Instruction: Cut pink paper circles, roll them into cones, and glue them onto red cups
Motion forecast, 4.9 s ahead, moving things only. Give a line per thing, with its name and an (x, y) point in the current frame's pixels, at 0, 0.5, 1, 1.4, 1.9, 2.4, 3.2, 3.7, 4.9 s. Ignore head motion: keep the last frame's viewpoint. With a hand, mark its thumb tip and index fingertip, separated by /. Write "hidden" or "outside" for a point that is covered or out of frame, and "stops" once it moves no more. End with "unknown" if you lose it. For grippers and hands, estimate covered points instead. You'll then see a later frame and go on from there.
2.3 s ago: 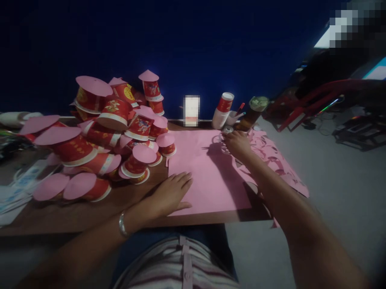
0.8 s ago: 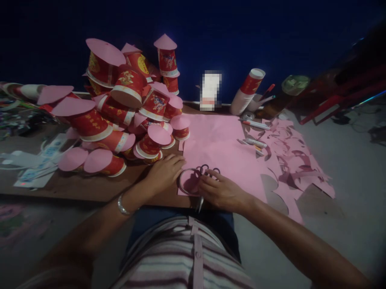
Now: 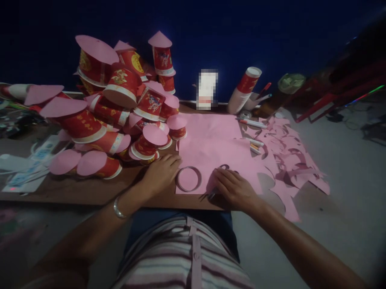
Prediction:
black-handled scissors: (217, 183) (228, 161) (227, 156) stops
white marker with orange end: (254, 141) (254, 141) (254, 141) (251, 139) (255, 136) (239, 147) (198, 154) (195, 155) (206, 199)
left hand: (176, 168)/(182, 164) (178, 167)/(185, 162) (185, 169)/(190, 164) (183, 169)/(188, 166) (184, 173)/(187, 164) (189, 189)/(187, 166) (190, 189)/(185, 169) stops
right hand: (218, 187)/(212, 180) (229, 160)/(224, 155) (254, 144)/(249, 141) (254, 143)/(253, 145) (262, 145)/(259, 145) (242, 148)/(244, 148) (199, 149)/(201, 152) (196, 151)/(197, 154) (210, 207)/(204, 201)

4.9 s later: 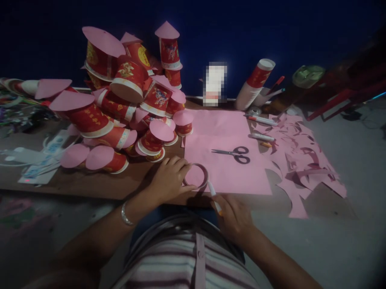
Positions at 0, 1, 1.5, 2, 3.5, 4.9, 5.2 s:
white marker with orange end: (215, 197) (194, 209) (211, 166) (200, 164) (180, 154) (173, 167) (171, 180)
left hand: (195, 187)/(192, 167) (195, 186)/(192, 166) (191, 185)/(191, 167) (193, 184)/(191, 165) (187, 156)/(187, 157) (177, 168)/(179, 167) (174, 179)/(176, 176)
right hand: (217, 205)/(211, 199) (199, 222)/(191, 213) (208, 186)/(205, 172) (199, 184)/(196, 172) (200, 182)/(198, 164) stops

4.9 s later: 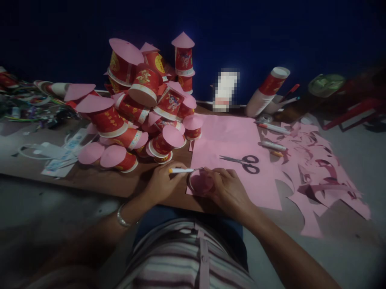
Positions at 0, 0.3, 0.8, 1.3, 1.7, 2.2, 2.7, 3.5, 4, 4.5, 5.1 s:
paper ring template: (201, 181) (201, 182) (201, 181) (201, 182) (202, 181) (202, 181) (204, 183) (201, 178) (212, 168) (255, 142) (270, 126)
white marker with orange end: (181, 170) (179, 183) (183, 204) (191, 214) (195, 216) (176, 197) (193, 184) (267, 170) (274, 172) (301, 148) (277, 148)
left hand: (185, 171)/(186, 170) (181, 182)/(183, 179) (181, 203)/(186, 199) (189, 210)/(195, 209) (194, 213)/(198, 212) (182, 196)/(185, 195) (195, 182)/(201, 179) (199, 189)/(203, 167) (211, 181)/(206, 156) (256, 151)/(254, 137) (270, 135)/(274, 125)
right hand: (204, 187)/(204, 170) (205, 187)/(204, 170) (204, 188)/(204, 169) (203, 188)/(205, 170) (204, 189)/(204, 170) (205, 187)/(203, 171) (220, 191)/(215, 175) (263, 169)/(255, 170) (265, 172)/(259, 169) (292, 152)/(292, 153) (278, 151)/(280, 158)

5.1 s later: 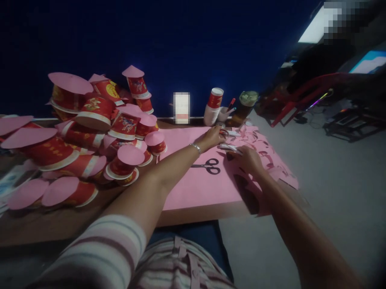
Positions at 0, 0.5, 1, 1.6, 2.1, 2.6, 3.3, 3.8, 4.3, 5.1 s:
white marker with orange end: (231, 149) (228, 151) (203, 172) (187, 188) (170, 199) (194, 173) (204, 141) (197, 145) stops
orange marker cap: (224, 152) (217, 151) (198, 162) (194, 172) (191, 178) (199, 165) (203, 137) (198, 140) stops
pink paper sheet: (198, 176) (198, 176) (198, 176) (198, 176) (198, 176) (198, 176) (198, 176) (198, 176) (198, 176) (196, 167)
left hand: (223, 140)/(225, 131) (218, 152)/(221, 149) (199, 165)/(200, 161) (195, 173)/(195, 170) (191, 179)/(193, 178) (178, 190)/(182, 170) (167, 191)/(164, 171) (165, 190)/(161, 167) (163, 186)/(156, 161) (172, 174)/(170, 170)
right hand: (232, 152)/(235, 157) (219, 152)/(217, 151) (218, 166)/(214, 165) (210, 176)/(205, 174) (202, 179)/(197, 181) (209, 169)/(207, 170) (210, 139)/(209, 139) (195, 155)/(193, 155) (195, 151)/(195, 152) (216, 168)/(208, 164)

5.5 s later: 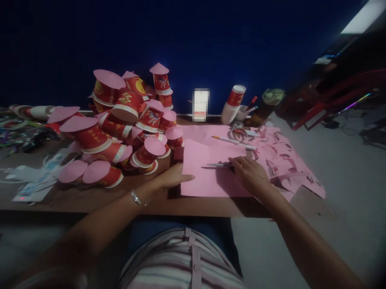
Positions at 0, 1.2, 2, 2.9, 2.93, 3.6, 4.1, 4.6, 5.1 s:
black-handled scissors: (223, 165) (205, 207) (205, 187) (203, 185) (203, 185) (204, 186) (205, 187) stops
pink paper sheet: (216, 169) (207, 152) (201, 150) (197, 148) (197, 148) (198, 148) (199, 148) (200, 149) (202, 150)
left hand: (197, 178)/(199, 173) (198, 160)/(191, 147) (193, 159)/(187, 147) (193, 159)/(188, 147) (193, 159)/(188, 147) (192, 159)/(190, 150) stops
right hand: (237, 167)/(229, 160) (208, 218)/(197, 213) (202, 192)/(195, 188) (201, 191)/(195, 188) (201, 191)/(195, 188) (203, 192)/(195, 189) (204, 193)/(196, 191) (204, 194)/(196, 192) (205, 196)/(198, 195)

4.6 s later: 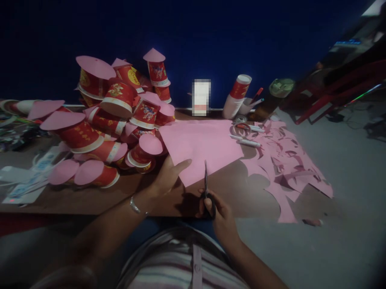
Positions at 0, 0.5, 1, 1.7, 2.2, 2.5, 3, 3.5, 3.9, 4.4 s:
black-handled scissors: (206, 190) (207, 191) (208, 192) (210, 195) (210, 196) (210, 197) stops
pink paper sheet: (201, 147) (203, 148) (208, 153) (211, 158) (213, 161) (213, 161) (213, 161) (213, 162) (213, 163) (214, 166)
left hand: (193, 159)/(191, 151) (194, 159)/(191, 149) (198, 165)/(196, 153) (197, 167)/(196, 154) (196, 170)/(196, 157) (196, 170)/(197, 158) (196, 170)/(198, 158) (196, 171)/(198, 158) (194, 172)/(197, 159) (195, 174)/(198, 163)
right hand: (206, 197)/(196, 193) (207, 199)/(198, 196) (207, 200)/(199, 198) (210, 203)/(201, 199) (210, 204)/(199, 202) stops

